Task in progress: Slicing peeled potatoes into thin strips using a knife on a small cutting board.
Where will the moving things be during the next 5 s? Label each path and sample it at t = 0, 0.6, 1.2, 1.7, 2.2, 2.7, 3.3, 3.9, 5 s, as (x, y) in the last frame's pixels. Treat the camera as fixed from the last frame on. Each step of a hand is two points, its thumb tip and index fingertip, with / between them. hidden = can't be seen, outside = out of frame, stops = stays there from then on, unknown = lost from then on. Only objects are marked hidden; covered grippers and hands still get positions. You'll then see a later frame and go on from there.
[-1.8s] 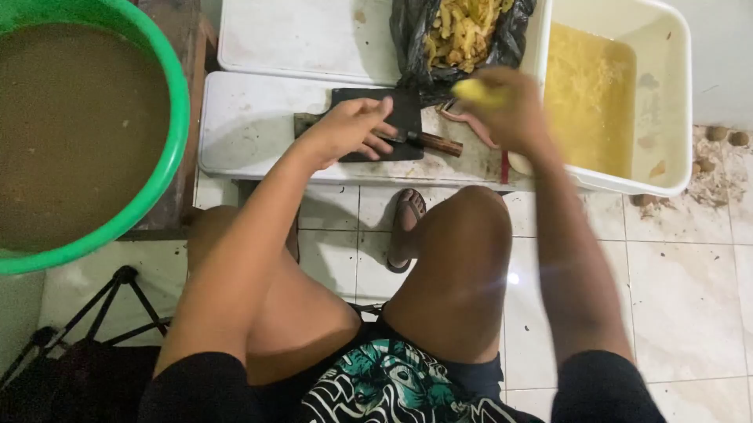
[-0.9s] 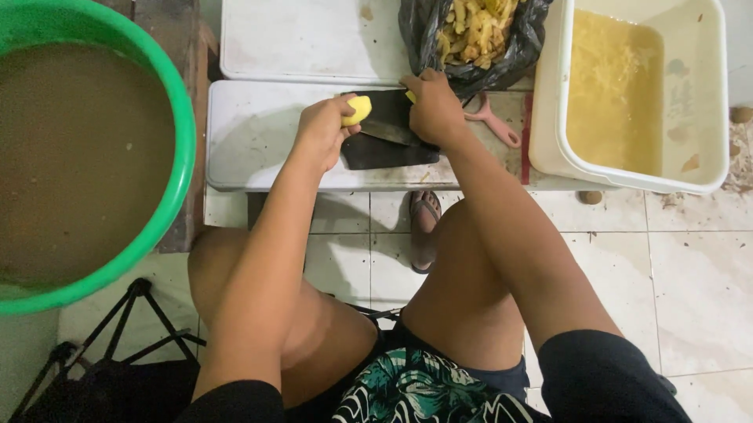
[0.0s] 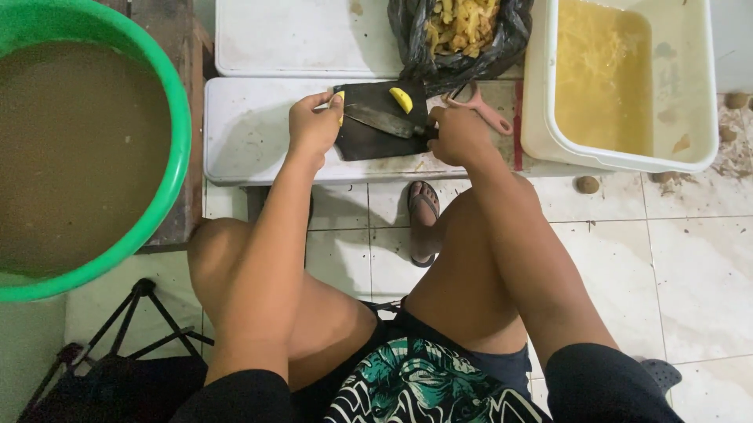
kitchen knife with dark handle: (402, 127) (391, 145) (391, 146) (390, 148) (394, 147) (395, 149) (397, 155) (395, 159) (390, 157)
peeled potato wedge: (340, 106) (368, 128) (374, 126) stops
left hand: (336, 98)/(329, 97) (354, 130)/(351, 116) (363, 125)/(362, 117) (365, 126)/(367, 123) (369, 125)/(366, 127) (369, 126)/(365, 124) (370, 125)/(367, 128) (370, 123)/(371, 133) (365, 124)/(366, 139)
right hand: (432, 148)/(433, 131) (398, 183)/(406, 173) (395, 180)/(399, 170) (392, 180)/(399, 163) (395, 178)/(401, 160) (395, 181)/(402, 163) (398, 186)/(404, 170) (399, 193)/(405, 178) (391, 193)/(399, 173)

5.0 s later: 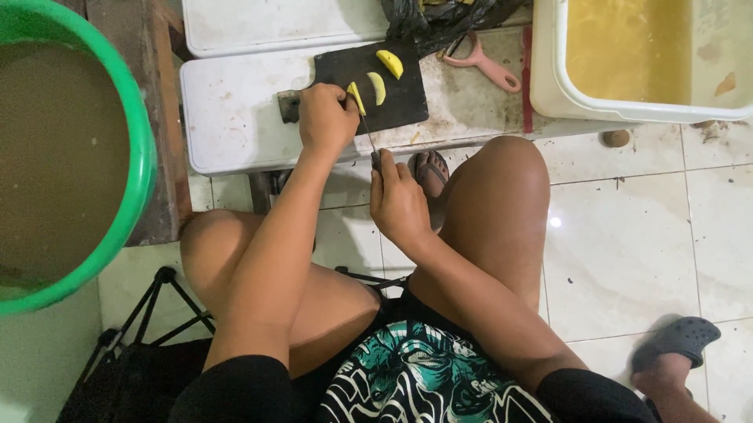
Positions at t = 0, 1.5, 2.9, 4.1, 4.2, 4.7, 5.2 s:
kitchen knife with dark handle: (369, 136) (392, 139) (372, 147) (366, 135) (363, 132) (373, 146) (373, 143)
right hand: (375, 175)/(383, 152) (403, 180)/(410, 162) (379, 178)/(384, 156) (371, 170)/(378, 150) (368, 166)/(377, 148) (383, 188)/(390, 166) (382, 184)/(388, 164)

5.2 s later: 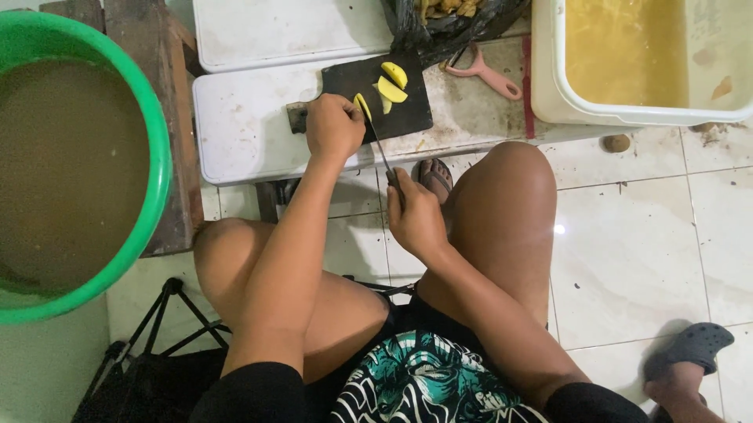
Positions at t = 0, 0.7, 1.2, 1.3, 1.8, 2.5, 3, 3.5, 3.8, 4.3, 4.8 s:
kitchen knife with dark handle: (381, 150) (395, 133) (392, 140) (391, 140) (382, 143) (378, 146) (376, 146) (375, 143) (373, 140) (384, 153) (402, 139)
left hand: (353, 114)/(357, 120) (363, 100)/(368, 89) (366, 114)/(390, 87) (362, 115)/(389, 74) (349, 118)/(351, 112) (347, 116)/(351, 122) (349, 115)/(352, 123) (349, 117)/(350, 121) (349, 117)/(349, 117) (349, 118)/(353, 120) (378, 102)/(383, 92)
right hand: (391, 189)/(396, 170) (403, 173)/(409, 150) (400, 179)/(406, 152) (399, 179)/(404, 154) (389, 181)/(395, 161) (388, 183)/(391, 160) (386, 184)/(390, 161) (383, 183)/(388, 163) (381, 178)/(386, 159) (397, 194)/(402, 173) (410, 181)/(417, 156)

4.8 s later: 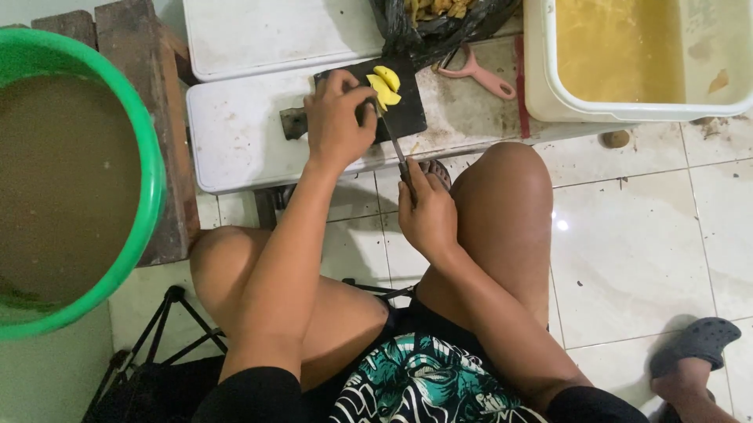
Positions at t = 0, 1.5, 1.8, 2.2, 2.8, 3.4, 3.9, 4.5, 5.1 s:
kitchen knife with dark handle: (395, 143) (370, 153) (371, 152) (369, 152) (369, 148) (387, 154) (397, 145) (394, 145) (372, 153)
left hand: (370, 107)/(375, 97) (342, 123)/(342, 123) (343, 123)/(341, 124) (344, 123)/(338, 119) (343, 123)/(342, 120) (342, 123)/(345, 120) (354, 116)/(375, 99) (342, 121)/(356, 115) (349, 118)/(349, 124)
right hand: (404, 186)/(411, 160) (381, 188)/(385, 165) (381, 189)/(384, 166) (380, 190)/(383, 166) (380, 186)/(383, 165) (401, 195)/(403, 173) (406, 186)/(410, 158) (402, 186)/(407, 158) (384, 192)/(387, 169)

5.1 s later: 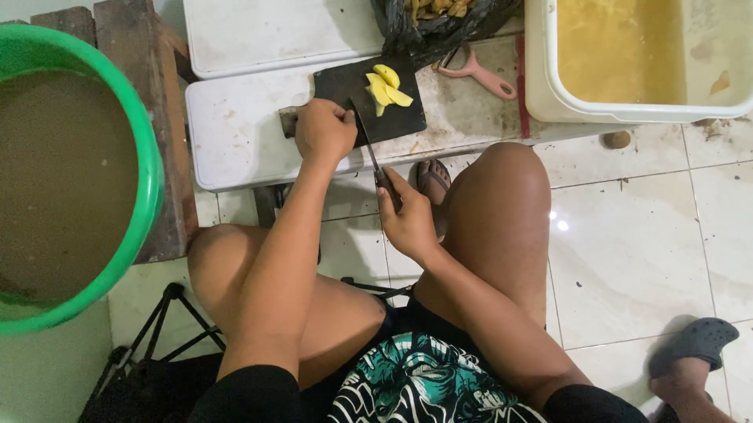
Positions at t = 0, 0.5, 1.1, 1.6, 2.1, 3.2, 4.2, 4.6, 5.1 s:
kitchen knife with dark handle: (371, 150) (368, 151) (365, 152) (364, 151) (377, 158) (381, 144) (422, 121) stops
left hand: (348, 115)/(348, 122) (344, 122)/(341, 120) (343, 123)/(339, 120) (342, 126)/(341, 120) (340, 122)/(343, 124) (355, 79)/(334, 74) (367, 88)/(367, 82) (349, 89)/(351, 93) (374, 89)/(393, 64)
right hand: (383, 190)/(386, 168) (379, 193)/(381, 170) (375, 193)/(376, 169) (374, 193)/(376, 169) (390, 198)/(391, 173) (397, 195)/(394, 163) (424, 164)/(433, 138) stops

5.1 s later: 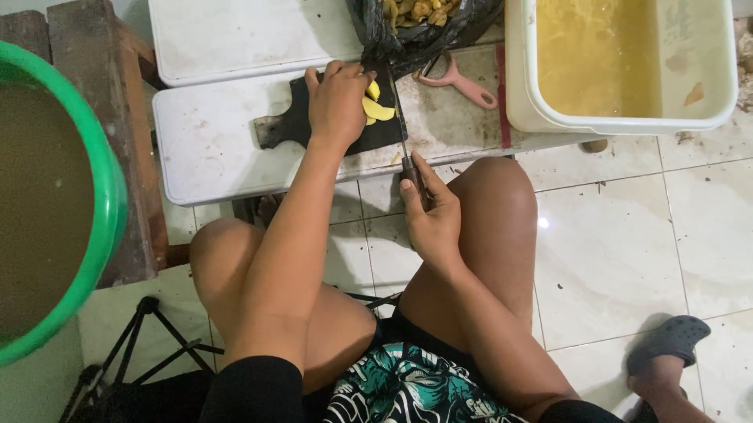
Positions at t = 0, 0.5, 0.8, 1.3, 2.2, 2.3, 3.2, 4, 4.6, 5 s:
kitchen knife with dark handle: (402, 136) (390, 148) (344, 164) (367, 141) (346, 157) (345, 157) (348, 160) (349, 161) (345, 159) (358, 177)
peeled potato wedge: (373, 89) (331, 49) (291, 70) (307, 113) (327, 118) stops
left hand: (354, 100)/(373, 75) (325, 59)/(321, 40) (281, 80)/(291, 89) (302, 125)/(297, 125) (320, 126)/(317, 124) (318, 125)/(322, 131) (319, 123)/(324, 140) stops
right hand: (407, 183)/(413, 155) (398, 187)/(401, 159) (367, 203)/(365, 177) (383, 180)/(381, 155) (358, 201)/(359, 174) (357, 202)/(358, 175) (358, 203)/(358, 175) (360, 202)/(359, 174) (355, 196)/(354, 169) (373, 224)/(373, 197)

